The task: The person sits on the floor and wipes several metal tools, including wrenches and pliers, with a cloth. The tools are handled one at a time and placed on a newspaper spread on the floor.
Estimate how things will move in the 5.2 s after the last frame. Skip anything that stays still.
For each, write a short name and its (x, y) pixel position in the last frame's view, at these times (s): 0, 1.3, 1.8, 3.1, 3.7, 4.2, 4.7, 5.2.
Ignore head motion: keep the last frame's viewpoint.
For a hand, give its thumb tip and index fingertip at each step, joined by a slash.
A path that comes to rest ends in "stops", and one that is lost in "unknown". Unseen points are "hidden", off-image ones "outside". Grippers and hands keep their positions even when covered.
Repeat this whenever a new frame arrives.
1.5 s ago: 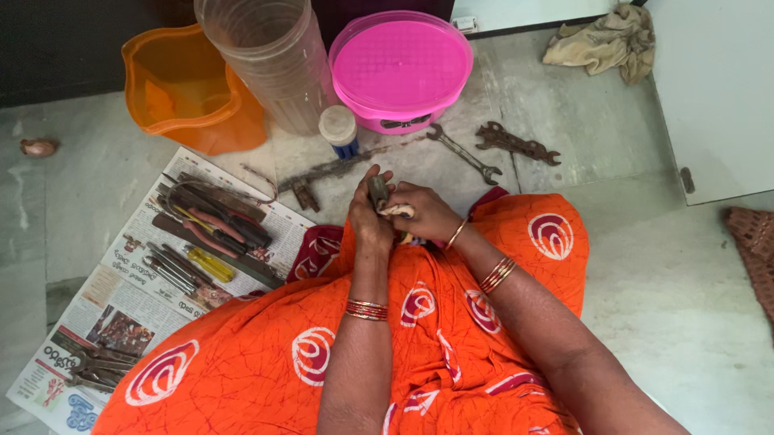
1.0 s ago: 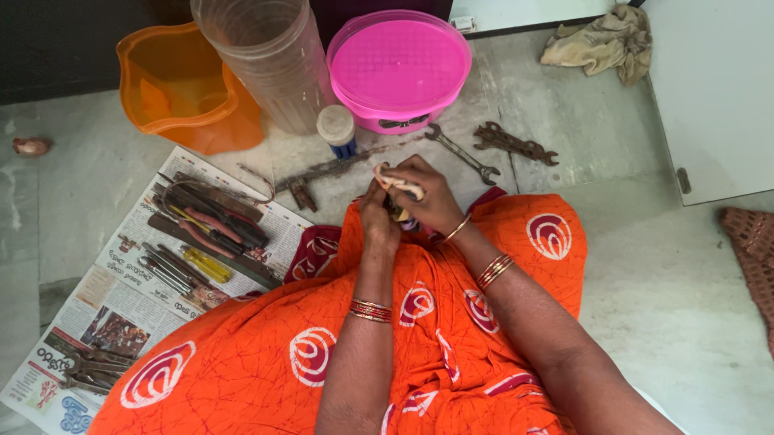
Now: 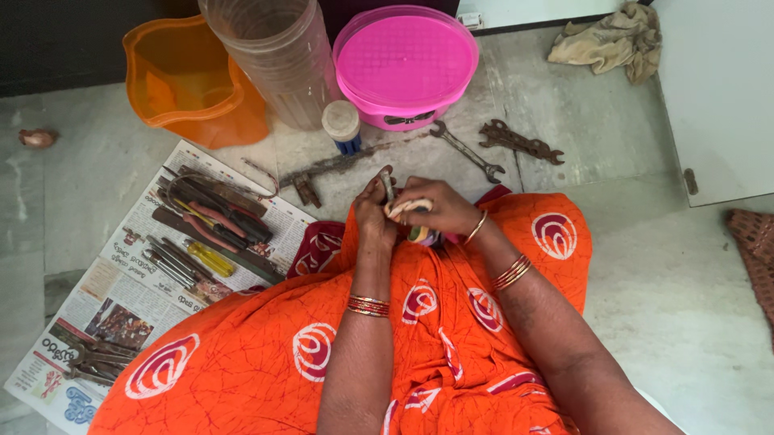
multicolored wiping cloth: (414, 217) (407, 211) (408, 190) (403, 201) (419, 186) (430, 176) stops
small flat metal hinge: (388, 187) (389, 187) (392, 198) (391, 181) (400, 189) (413, 189) stops
left hand: (379, 181)/(388, 170) (378, 179)/(380, 173) (378, 179)/(385, 170) (381, 179)/(384, 171) (414, 192)/(394, 161) (423, 200)/(404, 158) (422, 197)/(405, 156) (430, 202)/(400, 159)
right hand: (406, 223)/(393, 210) (393, 214)/(384, 200) (398, 187)/(393, 173) (394, 203)/(388, 189) (407, 183)/(408, 170) (417, 175)/(417, 165) stops

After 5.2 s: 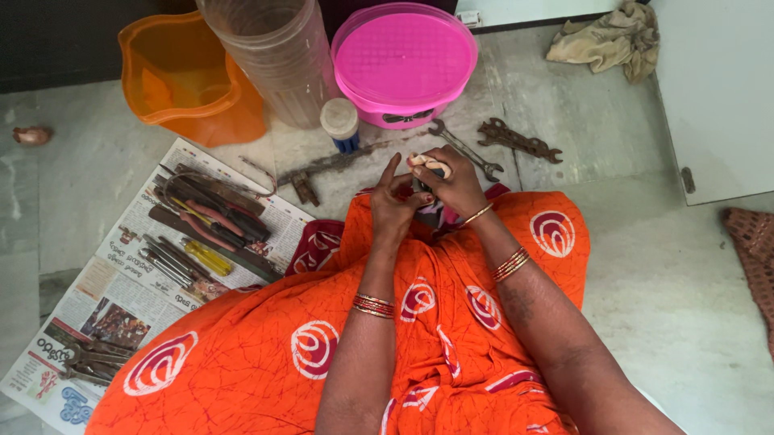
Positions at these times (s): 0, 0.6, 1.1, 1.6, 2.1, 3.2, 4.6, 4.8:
multicolored wiping cloth: (432, 173) (428, 199) (430, 200) (422, 189) (425, 195) (438, 194) (425, 192) (426, 189)
small flat metal hinge: (418, 186) (408, 177) (408, 179) (403, 183) (403, 184) (413, 194) (404, 182) (404, 181)
left hand: (429, 200)/(400, 156) (420, 192)/(405, 162) (420, 198)/(405, 167) (414, 188)/(396, 157) (414, 188)/(401, 161) (429, 208)/(426, 181) (413, 188)/(401, 159) (415, 189)/(404, 160)
right hand: (415, 171)/(417, 158) (413, 190)/(411, 181) (413, 195)/(412, 186) (407, 180)/(412, 172) (410, 184)/(410, 175) (418, 185)/(421, 178) (411, 179)/(411, 171) (412, 175)/(413, 168)

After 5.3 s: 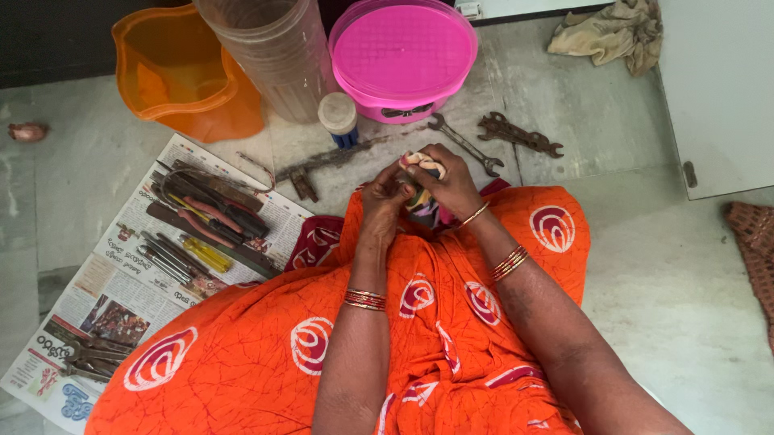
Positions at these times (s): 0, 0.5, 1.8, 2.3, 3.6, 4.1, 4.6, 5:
multicolored wiping cloth: (424, 184) (422, 188) (428, 173) (427, 174) (414, 180) (423, 187) (430, 169) (428, 175)
small flat metal hinge: (405, 178) (401, 178) (410, 174) (409, 177) (392, 176) (397, 162) (410, 166) (407, 178)
left hand: (415, 184)/(408, 161) (409, 179)/(403, 164) (416, 180)/(409, 155) (419, 180)/(409, 158) (378, 172)/(386, 155) (406, 175)/(389, 147) (421, 189)/(400, 143) (421, 186)/(405, 152)
right hand: (411, 169)/(412, 160) (409, 177)/(411, 167) (416, 161)/(418, 152) (414, 165)/(417, 156) (400, 173)/(400, 161) (410, 167)/(411, 151) (415, 169)/(421, 146) (413, 169)/(414, 157)

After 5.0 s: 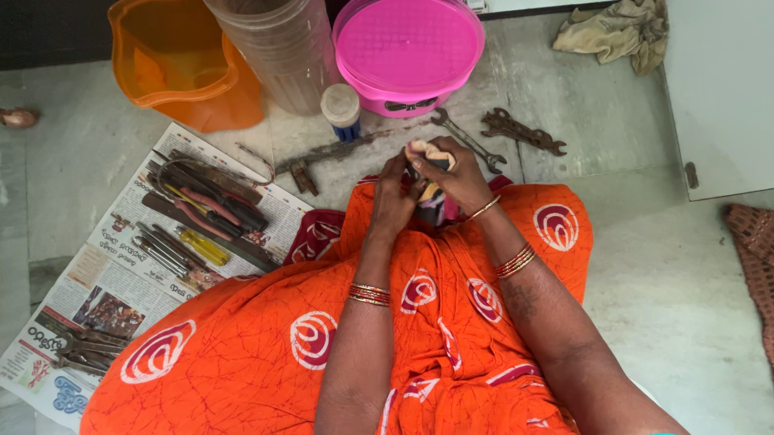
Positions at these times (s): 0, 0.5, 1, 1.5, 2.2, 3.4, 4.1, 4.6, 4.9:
multicolored wiping cloth: (432, 172) (437, 167) (443, 158) (421, 168) (421, 169) (426, 181) (421, 178) (420, 174) (425, 167)
small flat metal hinge: (410, 174) (420, 174) (425, 167) (410, 179) (403, 167) (408, 166) (402, 172) (405, 175) (407, 165)
left hand: (423, 182)/(408, 148) (429, 190)/(407, 142) (419, 169)/(416, 153) (400, 161)/(416, 161) (389, 159)/(408, 158) (398, 163)/(412, 159) (389, 162)/(408, 158) (396, 159)/(414, 162) (393, 162)/(408, 160)
right hand: (417, 165)/(417, 153) (422, 158)/(430, 149) (427, 150)/(432, 136) (412, 167)/(412, 151) (421, 172)/(412, 151) (423, 181)/(410, 167) (410, 178)/(407, 162) (411, 172)/(407, 151) (424, 175)/(413, 155)

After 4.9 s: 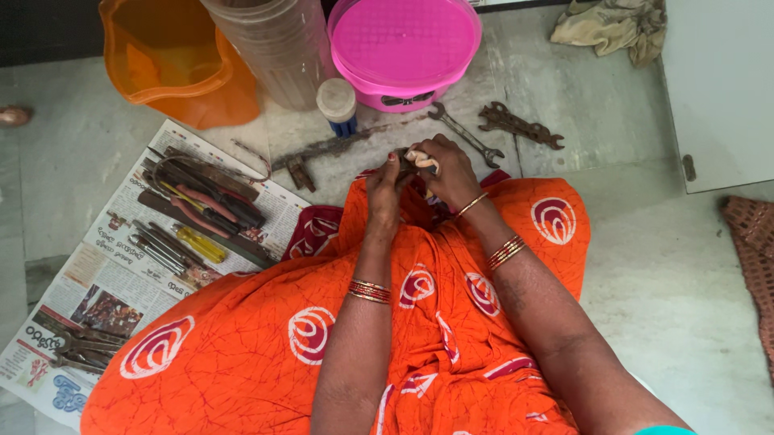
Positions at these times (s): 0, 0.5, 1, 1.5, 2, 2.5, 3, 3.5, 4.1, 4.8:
multicolored wiping cloth: (423, 163) (423, 168) (423, 168) (422, 164) (426, 168) (426, 183) (379, 182) (331, 179) (324, 182) (472, 155)
small flat metal hinge: (405, 162) (404, 158) (405, 158) (406, 159) (413, 160) (385, 155) (345, 162) (308, 175) (307, 182) (330, 180)
left hand: (392, 159)/(406, 156) (391, 157)/(406, 152) (393, 155)/(406, 152) (396, 155)/(407, 153) (405, 158)/(414, 152) (396, 167)/(369, 133) (348, 170)/(321, 145) (307, 180)/(284, 169) (297, 172)/(293, 161) (437, 191)/(436, 180)
right hand: (422, 171)/(412, 151) (423, 173)/(410, 154) (427, 172)/(414, 153) (422, 168)/(413, 145) (421, 169)/(419, 152) (414, 158)/(414, 157) (357, 170)/(356, 171) (318, 180)/(321, 173) (313, 188)/(311, 178) (452, 140)/(460, 134)

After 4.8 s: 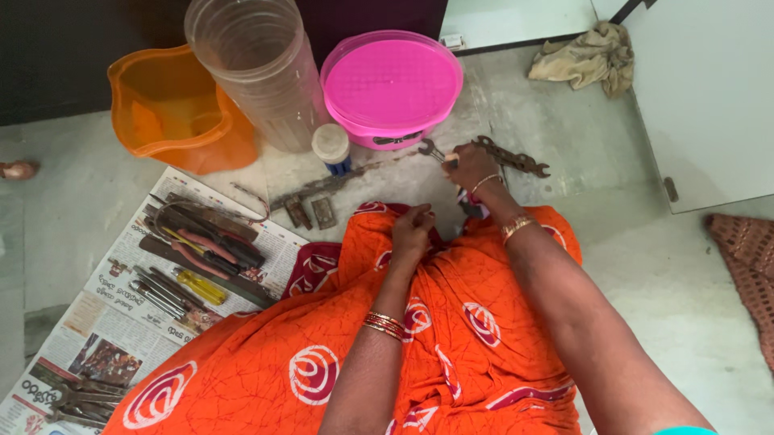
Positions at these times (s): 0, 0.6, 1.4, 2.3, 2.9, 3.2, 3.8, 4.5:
multicolored wiping cloth: (462, 181) (452, 190) (466, 181) (423, 202) (462, 172) (455, 165) (446, 178) (438, 167)
silver open-ended wrench: (450, 166) (443, 175) (421, 192) (421, 200) (437, 191) (441, 193) (435, 202) (434, 195)
left hand: (431, 217)/(430, 206) (426, 207)/(433, 209) (411, 201)/(427, 205) (403, 208)/(416, 217) (432, 214)/(438, 224) (436, 222)/(443, 229) (435, 216)/(441, 220) (436, 213)/(444, 218)
right hand: (443, 168)/(450, 161) (444, 183)/(452, 170) (451, 166)/(448, 161) (415, 208)/(416, 190) (450, 164)/(455, 150) (449, 156)/(450, 146) (435, 185)/(435, 168) (436, 165)/(432, 151)

